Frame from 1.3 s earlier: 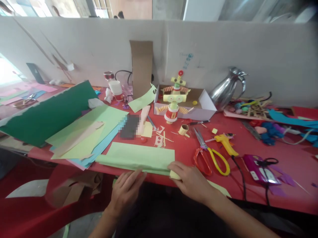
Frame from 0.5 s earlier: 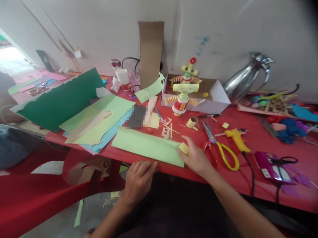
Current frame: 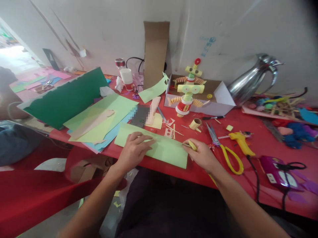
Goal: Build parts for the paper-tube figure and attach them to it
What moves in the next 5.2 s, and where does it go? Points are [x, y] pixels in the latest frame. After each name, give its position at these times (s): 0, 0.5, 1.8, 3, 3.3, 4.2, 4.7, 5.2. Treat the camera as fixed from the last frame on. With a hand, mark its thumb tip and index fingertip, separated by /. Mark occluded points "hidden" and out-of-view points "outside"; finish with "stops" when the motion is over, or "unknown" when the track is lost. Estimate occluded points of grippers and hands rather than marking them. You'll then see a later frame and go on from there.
light green paper sheet: [152, 146] [152, 146] [152, 147] [152, 148] [152, 149] [144, 147] [150, 154] [148, 154]
yellow paper strip: [200, 155] [208, 172] [203, 174] [216, 174] [217, 175] [208, 151] [190, 172] [199, 142]
left hand: [149, 145]/[156, 141] [154, 153]/[160, 147] [143, 148]/[150, 147] [124, 142]/[125, 138] [124, 144]/[126, 140] [134, 149]/[131, 147] [149, 157]/[148, 149] [147, 155]/[148, 149]
right hand: [183, 144]/[183, 147] [179, 158]/[171, 146] [179, 160]/[167, 150] [185, 155]/[180, 148] [183, 155]/[179, 149] [192, 149]/[188, 141] [161, 142]/[165, 142] [180, 114]/[182, 112]

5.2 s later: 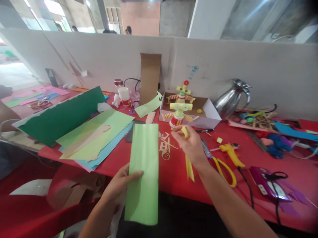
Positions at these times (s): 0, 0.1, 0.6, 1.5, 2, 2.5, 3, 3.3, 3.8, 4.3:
light green paper sheet: [144, 171] [143, 163] [150, 166] [145, 142] [141, 133] [142, 131] [139, 132] [141, 134] [140, 134] [145, 136]
red and yellow scissors: [213, 159] [213, 159] [213, 159] [211, 160] [214, 160] [206, 145] [196, 193] [189, 182] stops
left hand: [144, 172]/[145, 165] [143, 164]/[143, 159] [150, 165]/[150, 159] [145, 142]/[143, 139] [141, 134]/[138, 130] [145, 132]/[139, 126] [140, 132]/[136, 129] [143, 134]/[137, 129] [141, 135]/[134, 131] [147, 137]/[139, 129]
right hand: [174, 130]/[175, 128] [173, 138]/[173, 128] [156, 143]/[157, 146] [214, 170]/[215, 160] [219, 171]/[220, 158] [205, 148]/[202, 152] [226, 198]/[191, 201] [213, 179]/[178, 181] [207, 179]/[181, 185] [209, 178]/[182, 187]

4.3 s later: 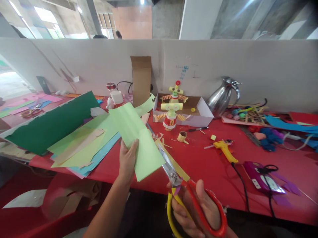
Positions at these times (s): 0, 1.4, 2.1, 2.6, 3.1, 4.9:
light green paper sheet: [137, 139] [142, 143] [144, 148] [147, 150] [151, 156] [159, 171]
red and yellow scissors: [179, 184] [175, 182] [176, 182] [175, 178] [178, 175] [185, 171]
left hand: [139, 140]/[131, 133] [144, 145]/[136, 138] [144, 148]/[137, 140] [147, 150]/[140, 142] [150, 153]/[143, 144] [160, 170]/[152, 159]
right hand: [199, 178]/[173, 189] [192, 176]/[171, 186] [188, 176]/[181, 210] [190, 173]/[177, 201] [188, 171]/[172, 196] [186, 168]/[177, 200]

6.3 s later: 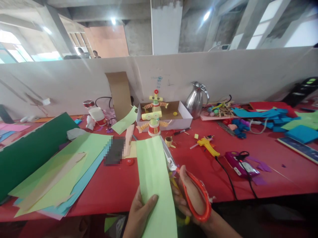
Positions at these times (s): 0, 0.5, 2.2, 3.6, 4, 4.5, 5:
light green paper sheet: [157, 186] [145, 185] [179, 151] [155, 186] stops
red and yellow scissors: [176, 172] [188, 165] hidden [198, 161] stops
left hand: [158, 193]/[151, 181] [147, 189]/[139, 177] unknown
right hand: [181, 165]/[175, 193] [187, 159]/[181, 167] [182, 148]/[177, 144] [181, 183]/[188, 188] [182, 183]/[188, 187] [185, 185]/[182, 185] [189, 187]/[182, 188]

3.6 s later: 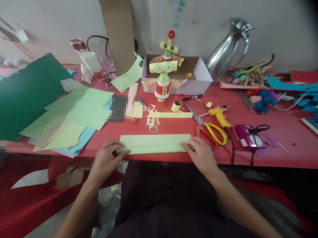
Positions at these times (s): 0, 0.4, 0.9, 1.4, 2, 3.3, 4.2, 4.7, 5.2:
left hand: [128, 150]/[124, 153] [127, 147]/[123, 150] [126, 154]/[135, 149] [133, 150]/[135, 150] [127, 141]/[129, 138] [126, 148]/[131, 143] [124, 148]/[131, 140] [135, 150]/[149, 139] [140, 152]/[153, 143]
right hand: [182, 145]/[187, 150] [183, 145]/[187, 148] [185, 147]/[182, 146] [188, 149]/[181, 149] [183, 141]/[179, 135] [191, 145]/[183, 141] [187, 147]/[177, 142] [189, 152]/[171, 146] [180, 151]/[165, 143]

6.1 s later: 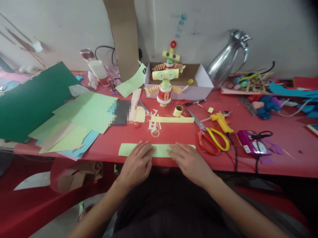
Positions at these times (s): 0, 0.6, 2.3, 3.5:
light green paper sheet: [158, 150] [156, 148] [139, 144] [145, 140]
left hand: [150, 158]/[157, 148] [138, 152]/[139, 150] [164, 138]/[175, 136] [163, 133]/[165, 136]
right hand: [176, 158]/[168, 152] [176, 152]/[174, 152] [116, 161]/[109, 160] [220, 123]/[218, 116]

